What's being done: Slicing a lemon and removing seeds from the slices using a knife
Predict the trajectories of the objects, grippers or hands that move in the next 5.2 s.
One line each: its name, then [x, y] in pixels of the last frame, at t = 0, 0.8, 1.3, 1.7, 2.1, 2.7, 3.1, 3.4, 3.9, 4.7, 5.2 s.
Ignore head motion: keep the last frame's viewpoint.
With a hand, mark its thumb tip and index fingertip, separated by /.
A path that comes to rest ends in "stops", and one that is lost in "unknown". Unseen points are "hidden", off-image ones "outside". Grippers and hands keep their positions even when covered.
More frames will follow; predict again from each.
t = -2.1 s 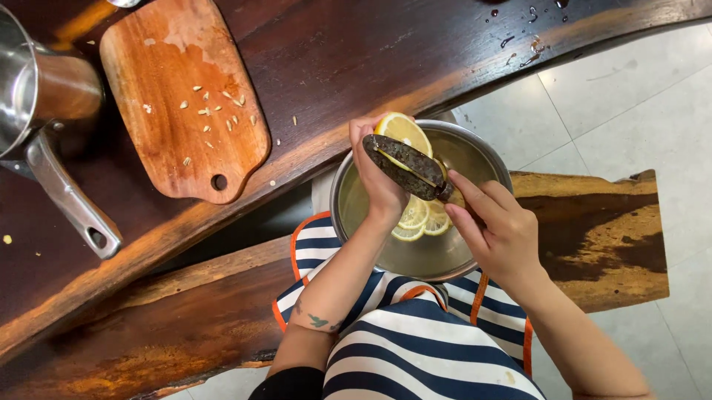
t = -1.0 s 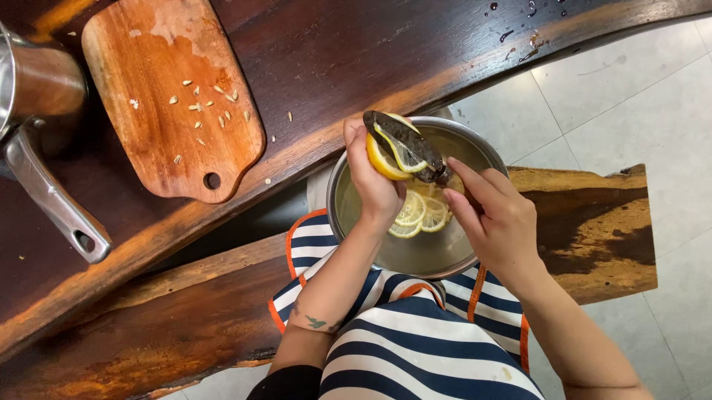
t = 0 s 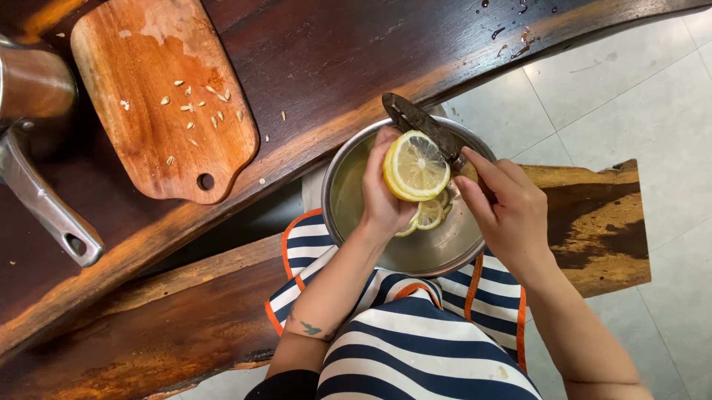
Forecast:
lemon half: [412, 168] [407, 198] [391, 176] [395, 179] [322, 152] [198, 126] [178, 114] [174, 113] [168, 117] [166, 106] [156, 105]
slotted slicing knife with wooden handle: [436, 137] [487, 137] [432, 218] [444, 199] [333, 131] [177, 95] [151, 77] [143, 59] [140, 71] [135, 67] [162, 82]
thin lemon slice: [421, 163] [441, 200] hidden hidden hidden hidden hidden hidden hidden hidden hidden
left hand: [392, 143]/[399, 148] [401, 165]/[413, 169] [371, 151]/[383, 155] [373, 152]/[389, 153] [280, 132]/[305, 126] [154, 113]/[176, 104] [131, 104]/[159, 95] [128, 105]/[153, 96] [119, 107]/[150, 99] [118, 101]/[146, 93] [103, 98]/[123, 87]
right hand: [460, 178]/[466, 151] [457, 199]/[469, 192] [455, 246]/[458, 217] [413, 237]/[421, 196] [333, 201]/[340, 155] [223, 155]/[202, 115] [206, 146]/[202, 126] [199, 146]/[181, 106] [202, 150]/[186, 108] [178, 141]/[176, 111] [165, 144]/[154, 101]

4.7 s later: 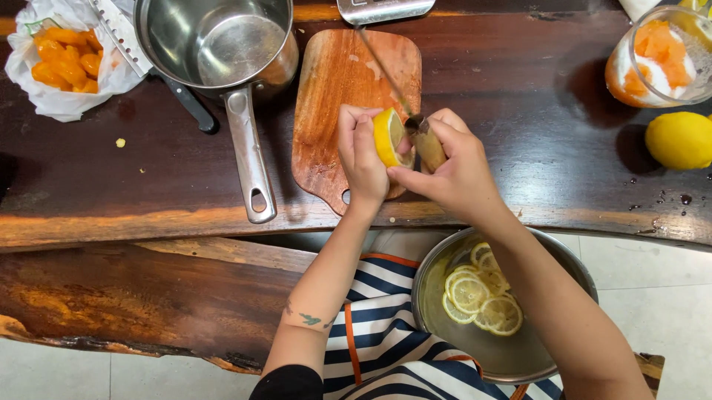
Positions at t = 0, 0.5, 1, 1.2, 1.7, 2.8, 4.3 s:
lemon half: [390, 138] [375, 130] [371, 126] [378, 133] [383, 136] [382, 136] [371, 130]
slotted slicing knife with wooden handle: [405, 107] [422, 129] [430, 92] [409, 93] [392, 95] [383, 91] [374, 101]
left hand: [364, 118]/[379, 120] [346, 106]/[361, 105] [343, 101]/[354, 103] [352, 101]/[365, 105] [355, 105]/[368, 108] [365, 104]/[372, 103] [351, 93]/[359, 98]
right hand: [391, 169]/[408, 149] [388, 168]/[403, 136] [407, 141]/[416, 127] [395, 155]/[402, 124] [389, 166]/[410, 122] [382, 167]/[403, 122] [379, 158]/[399, 123]

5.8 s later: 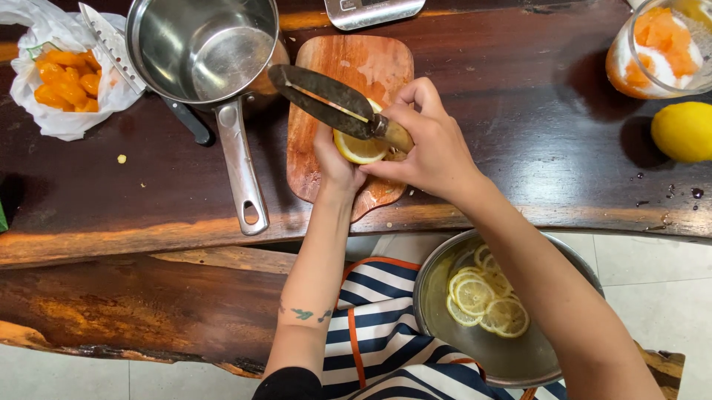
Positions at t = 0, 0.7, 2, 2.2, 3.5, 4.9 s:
lemon half: [360, 134] [354, 128] [356, 128] [358, 131] [352, 124] [349, 123]
slotted slicing knife with wooden handle: [345, 111] [345, 119] [335, 124] [330, 118] [365, 92] [410, 97]
left hand: [339, 108]/[354, 103] [334, 107]/[351, 105] [334, 111]/[341, 102] [337, 116]/[342, 108] [326, 108]/[334, 107] [312, 105]/[337, 108]
right hand: [361, 166]/[380, 126] [359, 157]/[379, 135] [373, 158]/[374, 133] [372, 163]/[373, 133] [375, 154]/[388, 131] [416, 148]/[429, 101]

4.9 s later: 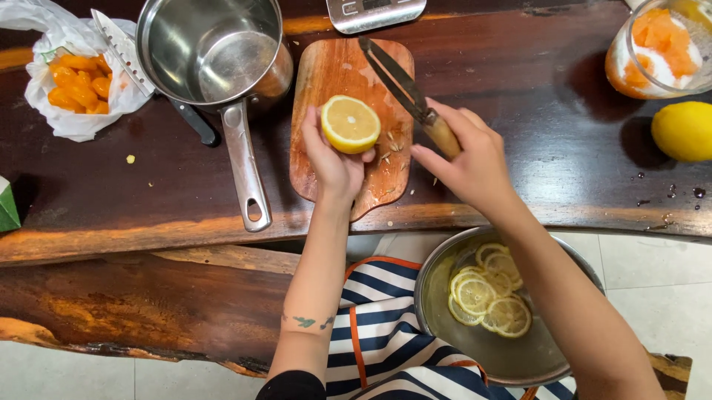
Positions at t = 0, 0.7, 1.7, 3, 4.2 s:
lemon half: [350, 123] [520, 239] [613, 325] [612, 330] [612, 333]
slotted slicing knife with wooden handle: [409, 97] [539, 295] [709, 322] [704, 331] [704, 331]
left hand: [314, 106]/[339, 109] [495, 209]/[511, 218] [462, 271]/[459, 275] [450, 268]/[440, 264] [445, 256]/[447, 265]
right hand: [415, 147]/[428, 100] [572, 331]/[574, 302] [596, 346]/[663, 290] [597, 351]/[656, 293] [597, 351]/[656, 294]

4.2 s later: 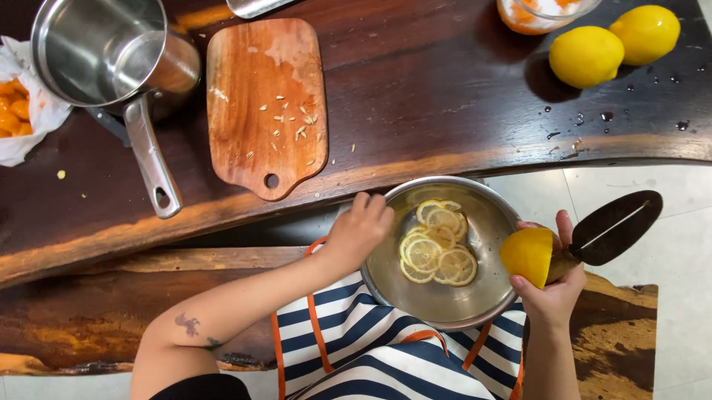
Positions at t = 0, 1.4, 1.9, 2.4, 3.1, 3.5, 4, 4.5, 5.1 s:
lemon half: [527, 257] [449, 224] [444, 224] [441, 224] [439, 232] [438, 240] [433, 249] [440, 251] [441, 235]
slotted slicing knife with wooden handle: [601, 238] [455, 268] [451, 262] [446, 254] [457, 243] [472, 241] [508, 234] [492, 233] [448, 268]
left hand: [377, 214]/[379, 222] [408, 201]/[444, 202] [414, 207]/[433, 210] [414, 213]/[435, 213] [420, 213]/[440, 216] [422, 218]/[438, 224] [410, 224]/[429, 225] [419, 225]/[435, 231] [417, 218]/[436, 226]
right hand: [514, 276]/[563, 214] [477, 298]/[479, 268] [472, 294]/[473, 264] [467, 284]/[469, 256] [476, 278]/[480, 250] [489, 272]/[494, 246] [516, 270]/[530, 243] [495, 271]/[512, 240] [465, 302]/[470, 272]

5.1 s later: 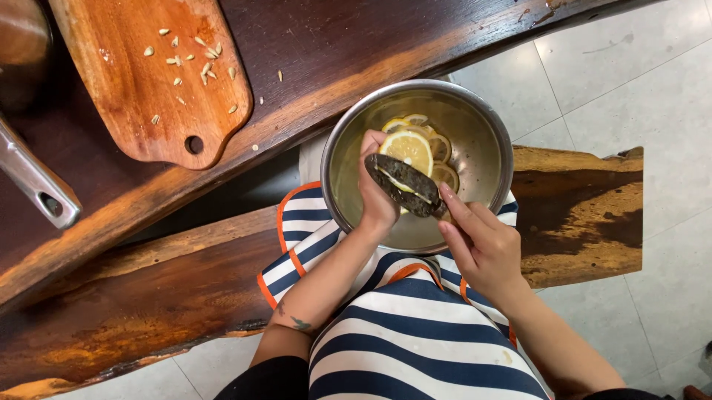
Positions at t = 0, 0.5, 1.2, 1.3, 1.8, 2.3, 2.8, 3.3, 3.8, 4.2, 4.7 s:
lemon half: [405, 158] [407, 172] [415, 185] [411, 184] [388, 173] [387, 156] [396, 152] [399, 159] [388, 162] [388, 166] [423, 204]
slotted slicing knife with wooden handle: [418, 193] [419, 174] [439, 159] [439, 159] [469, 151] [476, 155] [415, 195] [412, 178] [414, 178] [425, 165] [448, 139]
thin lemon slice: hidden hidden [421, 169] [420, 167] [444, 143] hidden hidden hidden hidden hidden hidden
thin lemon slice: hidden hidden hidden hidden hidden hidden hidden hidden hidden [395, 163] [429, 196]
left hand: [373, 146]/[397, 149] [381, 150]/[395, 146] [396, 163]/[409, 162] [392, 160]/[408, 159] [364, 149]/[393, 140] [353, 132]/[386, 127] [365, 139]/[393, 134] [366, 145]/[391, 135] [362, 146]/[384, 132] [361, 145]/[379, 135] [398, 169]/[435, 167]
right hand: [443, 225]/[442, 192] [443, 209]/[444, 176] [461, 194]/[465, 161] [461, 195]/[465, 160] [490, 187]/[496, 159] [485, 198]/[501, 167] [444, 228]/[443, 199] [441, 215]/[439, 185] [442, 215]/[442, 184] [449, 206]/[453, 176] [467, 176]/[474, 148]

